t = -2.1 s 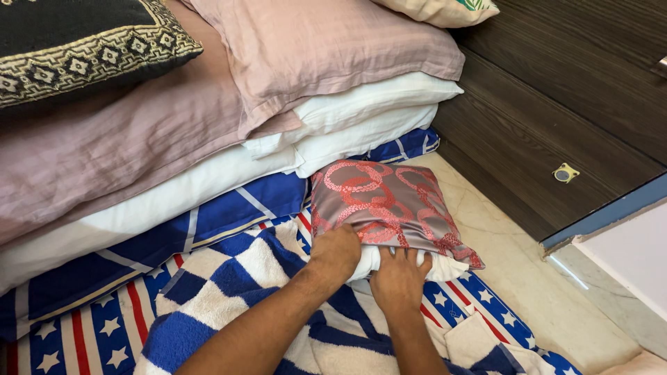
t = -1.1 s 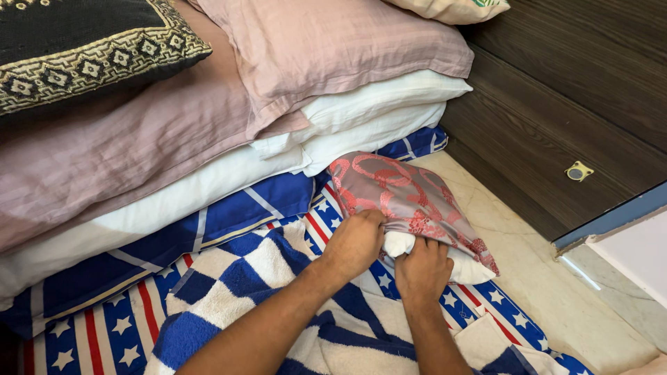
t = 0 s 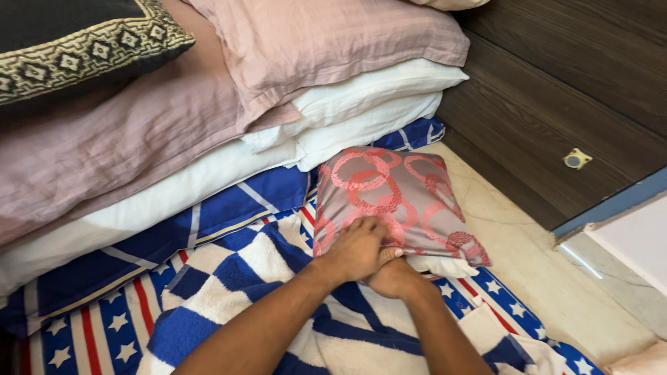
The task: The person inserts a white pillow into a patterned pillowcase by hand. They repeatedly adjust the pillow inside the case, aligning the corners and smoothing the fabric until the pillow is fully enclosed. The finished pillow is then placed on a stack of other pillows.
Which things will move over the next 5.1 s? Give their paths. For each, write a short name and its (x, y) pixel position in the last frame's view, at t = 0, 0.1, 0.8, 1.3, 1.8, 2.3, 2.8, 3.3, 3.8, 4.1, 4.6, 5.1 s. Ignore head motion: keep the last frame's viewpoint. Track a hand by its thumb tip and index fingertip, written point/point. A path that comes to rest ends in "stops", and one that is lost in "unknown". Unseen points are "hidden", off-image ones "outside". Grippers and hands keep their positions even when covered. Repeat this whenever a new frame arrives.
mauve pillowcase with pink rings: (394, 202) (395, 204) (389, 211) (396, 209) (405, 207) (410, 214) (403, 216) (402, 215) (401, 214) (403, 214) (413, 210) (421, 207)
small white pillow insert: (422, 262) (432, 265) (459, 264) (448, 266) (442, 260) (414, 270) (383, 274) (389, 262) (388, 263) (385, 261) (454, 249) (386, 255)
left hand: (400, 257)/(386, 238) (401, 254)/(386, 233) (458, 275)/(455, 239) (455, 233)/(453, 224) (435, 249)/(458, 235) (368, 266)/(386, 248) (482, 283)/(488, 266) (484, 262)/(481, 250) (474, 248)/(471, 242) (472, 248)/(462, 238) (452, 239)/(446, 237) (505, 253)/(491, 236)
right hand: (358, 274)/(357, 259) (381, 285)/(376, 274) (481, 255)/(479, 252) (488, 254)/(482, 252) (507, 243)/(497, 246) (506, 245)/(499, 248) (500, 237)/(494, 240) (492, 240)/(490, 243) (486, 241)/(481, 243) (492, 237)/(492, 240) (514, 238)/(514, 242) (513, 220)/(511, 224)

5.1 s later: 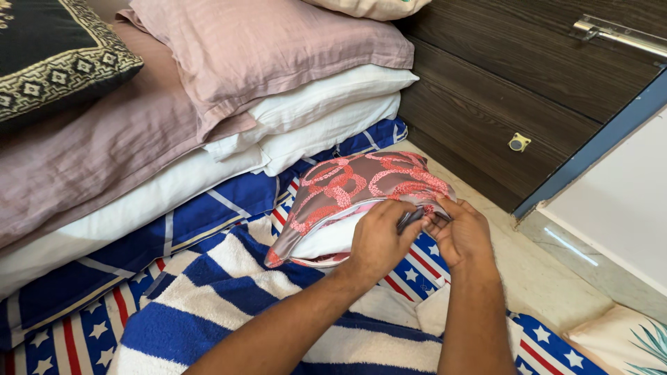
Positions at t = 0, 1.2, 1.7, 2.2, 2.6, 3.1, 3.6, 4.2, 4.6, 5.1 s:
mauve pillowcase with pink rings: (359, 192) (352, 189) (355, 192) (369, 196) (366, 193) (365, 189) (369, 193) (376, 198) (372, 201) (363, 228)
small white pillow insert: (331, 237) (326, 237) (325, 237) (314, 238) (307, 228) (309, 222) (304, 223) hidden hidden hidden
left hand: (423, 222)/(412, 208) (396, 206)/(393, 210) (386, 212)/(387, 214) (362, 223)/(365, 221) (359, 208)/(361, 211) (376, 216)/(362, 211) (356, 214)/(354, 212) (317, 220)/(317, 210) (295, 227)/(293, 214) (320, 227)/(296, 202)
right hand: (442, 196)/(442, 200) (419, 213)/(423, 204) (422, 211)/(426, 202) (435, 210)/(440, 203) (411, 218)/(417, 196) (381, 219)/(378, 211) (388, 219)/(384, 213) (396, 218)/(396, 215) (397, 224)/(394, 223) (412, 207)/(424, 194)

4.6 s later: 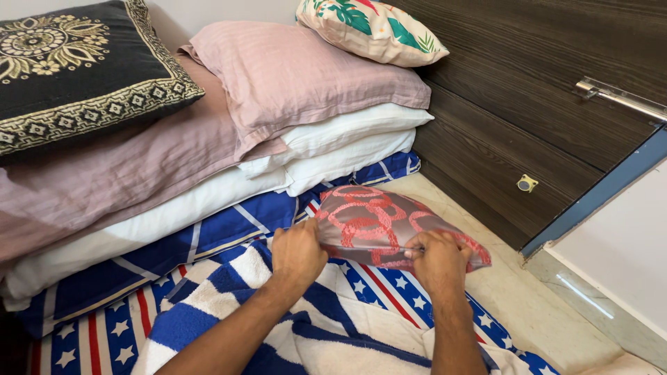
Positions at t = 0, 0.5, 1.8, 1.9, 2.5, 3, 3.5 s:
mauve pillowcase with pink rings: (388, 227) (376, 252) (376, 255) (378, 253) (370, 149) outside outside
left hand: (315, 245)/(314, 233) (337, 247)/(316, 222) (345, 249)/(320, 244) (348, 246)/(320, 232) (292, 155)/(261, 104) (186, 13)/outside outside
right hand: (409, 251)/(406, 250) (423, 236)/(435, 225) (412, 267)/(428, 260) (418, 269)/(427, 257) (456, 199)/(473, 160) (378, 43)/outside outside

